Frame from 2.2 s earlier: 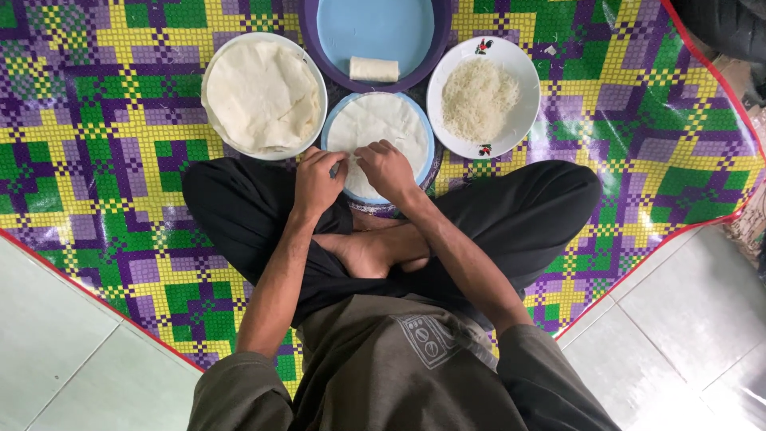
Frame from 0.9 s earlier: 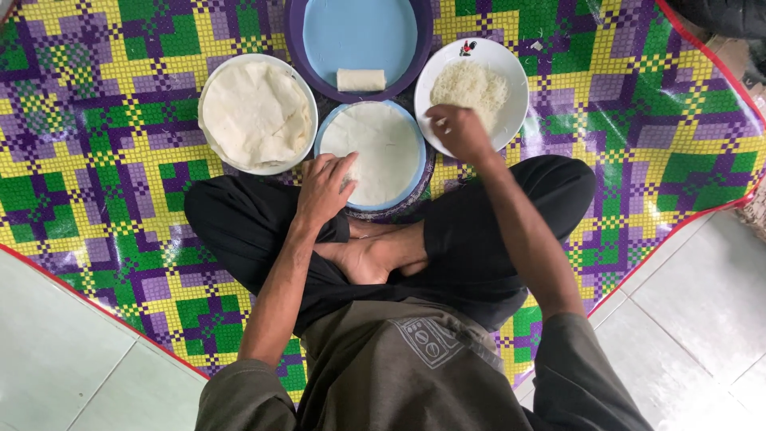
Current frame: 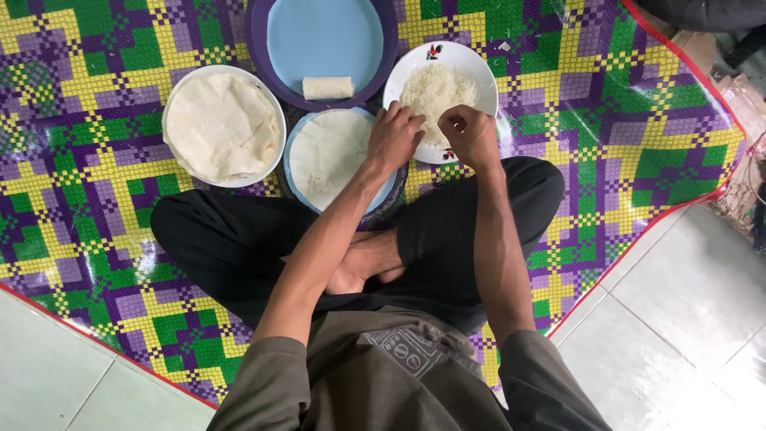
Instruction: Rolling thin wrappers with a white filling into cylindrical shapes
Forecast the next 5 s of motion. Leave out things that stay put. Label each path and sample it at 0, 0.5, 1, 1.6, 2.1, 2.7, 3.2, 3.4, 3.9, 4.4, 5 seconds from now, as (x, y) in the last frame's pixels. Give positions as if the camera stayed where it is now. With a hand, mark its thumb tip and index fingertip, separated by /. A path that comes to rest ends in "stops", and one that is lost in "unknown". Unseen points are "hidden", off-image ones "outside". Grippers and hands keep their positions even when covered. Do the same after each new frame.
pinch of white shredded filling: hidden hidden (436, 121) (340, 166) (313, 180) hidden hidden hidden hidden hidden hidden
left hand: (422, 134)/(423, 122) (424, 119)/(419, 123) (370, 137)/(369, 137) (300, 179)/(306, 180) (301, 180)/(294, 182) (324, 197)/(304, 158) (326, 194)/(320, 161) (326, 191)/(323, 171) (392, 165)/(389, 161) (421, 128)/(420, 125) (416, 117)/(415, 117)
right hand: (443, 122)/(441, 118) (438, 130)/(435, 121) (434, 119)/(434, 115) (339, 171)/(338, 162) (315, 181)/(314, 177) (326, 179)/(321, 174) (403, 130)/(398, 126) (439, 110)/(434, 105) (433, 115)/(434, 115) (444, 123)/(444, 120) (438, 123)/(435, 121)

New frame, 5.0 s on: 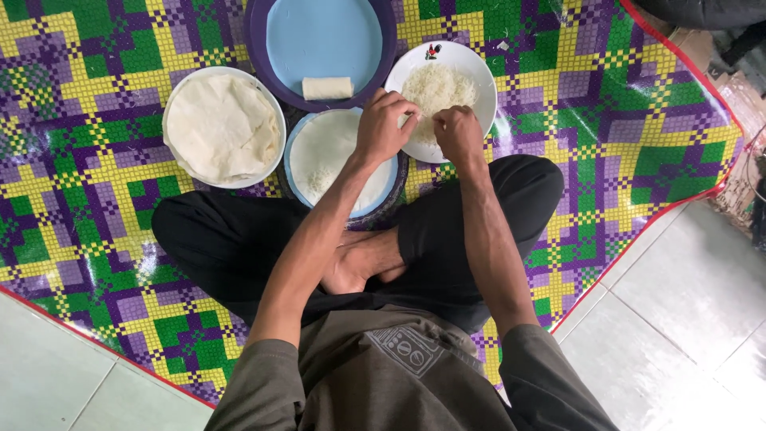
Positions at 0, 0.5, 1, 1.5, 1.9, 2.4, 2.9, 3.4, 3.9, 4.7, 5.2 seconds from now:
pinch of white shredded filling: hidden (438, 116) (339, 170) (325, 176) hidden hidden hidden hidden hidden hidden hidden
left hand: (417, 116)/(415, 117) (361, 150)/(358, 147) (318, 183)/(321, 177) (319, 181)/(313, 183) (333, 200)/(320, 164) (334, 194)/(324, 173) (332, 186)/(325, 180) (387, 165)/(383, 164) (425, 134)/(427, 120) (409, 127)/(404, 128) (327, 184)/(322, 188)
right hand: (439, 123)/(435, 121) (438, 117)/(436, 117) (342, 173)/(336, 164) (337, 177)/(326, 172) (338, 177)/(329, 172) (343, 181)/(339, 176) (364, 164)/(350, 160) (429, 123)/(427, 120) (449, 113)/(448, 108) (438, 125)/(437, 126) (426, 129)/(423, 127)

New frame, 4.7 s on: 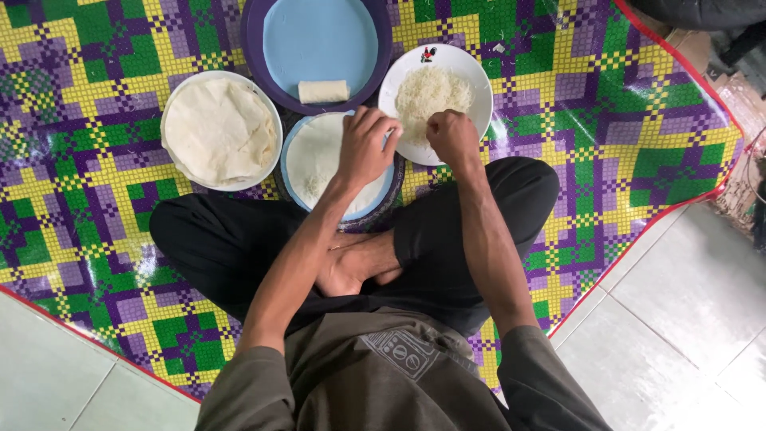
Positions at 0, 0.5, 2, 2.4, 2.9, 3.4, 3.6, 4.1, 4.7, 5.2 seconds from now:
pinch of white shredded filling: hidden (413, 130) (320, 176) hidden hidden hidden hidden hidden hidden hidden
left hand: (400, 130)/(395, 131) (320, 187)/(315, 191) (320, 196)/(315, 169) (324, 194)/(318, 167) (325, 194)/(325, 178) (321, 188)/(323, 172) (339, 191)/(333, 171) (407, 150)/(408, 136) (417, 128)/(415, 128) (420, 126)/(419, 120)
right hand: (431, 128)/(430, 129) (415, 132)/(412, 131) (327, 179)/(323, 176) (323, 184)/(323, 181) (334, 188)/(336, 186) (366, 156)/(354, 151) (418, 124)/(412, 115) (422, 129)/(422, 125) (439, 117)/(436, 111) (429, 125)/(426, 121)

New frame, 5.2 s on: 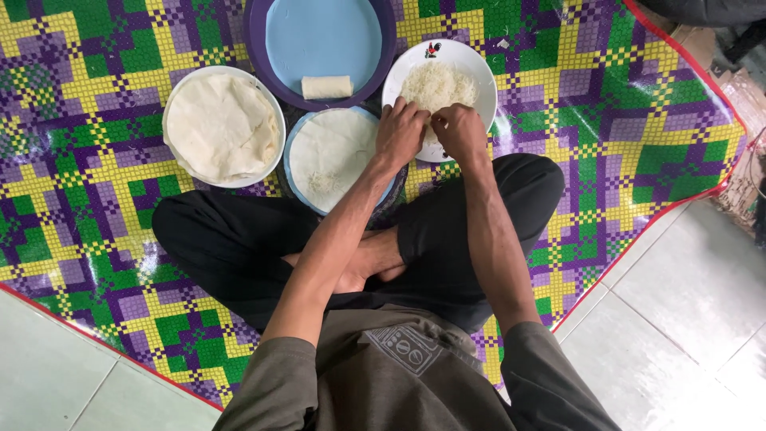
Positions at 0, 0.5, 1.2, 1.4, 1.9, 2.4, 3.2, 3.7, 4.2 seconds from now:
pinch of white shredded filling: hidden (435, 116) (422, 122) (395, 141) (336, 180) (328, 181) (326, 184) hidden hidden
left hand: (426, 124)/(425, 118) (424, 115)/(422, 117) (422, 121)/(423, 115) (392, 141)/(394, 136) (317, 180)/(319, 175) (324, 186)/(322, 182) (318, 187)/(314, 185) (310, 196)/(303, 177) (318, 200)/(316, 174)
right hand: (436, 123)/(432, 119) (442, 118)/(440, 112) (432, 121)/(426, 119) (404, 141)/(398, 142) (342, 177)/(337, 174) (334, 179)/(328, 175) (338, 178)/(334, 175) (341, 172)/(334, 168) (338, 183)/(325, 177)

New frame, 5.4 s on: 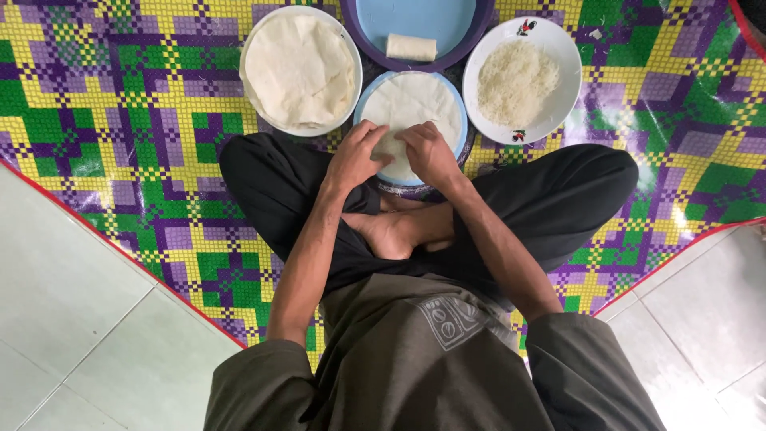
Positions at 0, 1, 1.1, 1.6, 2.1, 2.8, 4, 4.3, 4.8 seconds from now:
left hand: (395, 156)/(388, 129) (360, 117)/(375, 113) (356, 114)/(372, 110) (370, 119)/(378, 115) (382, 146)/(379, 146) (386, 140)/(388, 143) (399, 153)/(376, 99) (393, 158)/(372, 105) (379, 150)/(373, 144)
right hand: (408, 142)/(395, 136) (385, 149)/(386, 137) (379, 154)/(378, 133) (382, 150)/(381, 149) (439, 110)/(441, 103) (420, 117)/(420, 115) (389, 132)/(388, 120) (388, 132)/(389, 131) (398, 144)/(393, 131)

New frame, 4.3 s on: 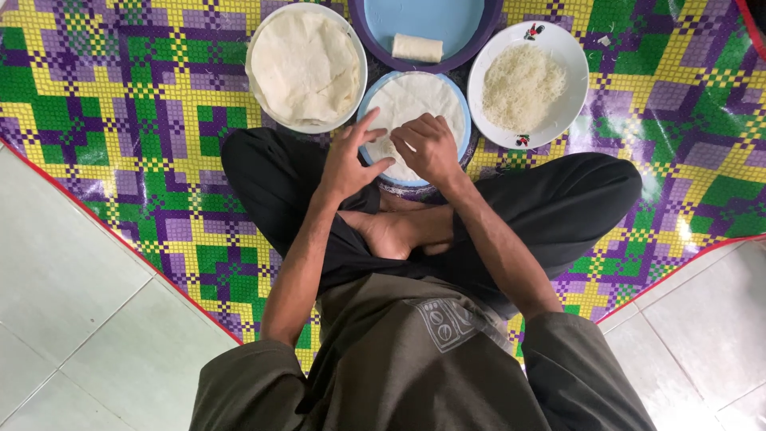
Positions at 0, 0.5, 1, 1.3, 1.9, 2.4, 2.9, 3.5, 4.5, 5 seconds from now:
left hand: (396, 160)/(377, 107) (383, 151)/(378, 146) (380, 143)/(378, 143) (382, 143)/(377, 144) (376, 146)/(376, 145) (391, 145)/(392, 140) (385, 143)/(398, 140) (399, 155)/(394, 138) (402, 164)/(393, 131) (401, 159)/(395, 137)
right hand: (393, 134)/(394, 133) (402, 147)/(398, 133) (396, 151)/(395, 140) (389, 148)/(389, 140) (390, 145)/(392, 143) (400, 147)/(401, 146) (418, 144)/(409, 138) (410, 156)/(406, 132) (407, 160)/(407, 134) (407, 152)/(403, 137)

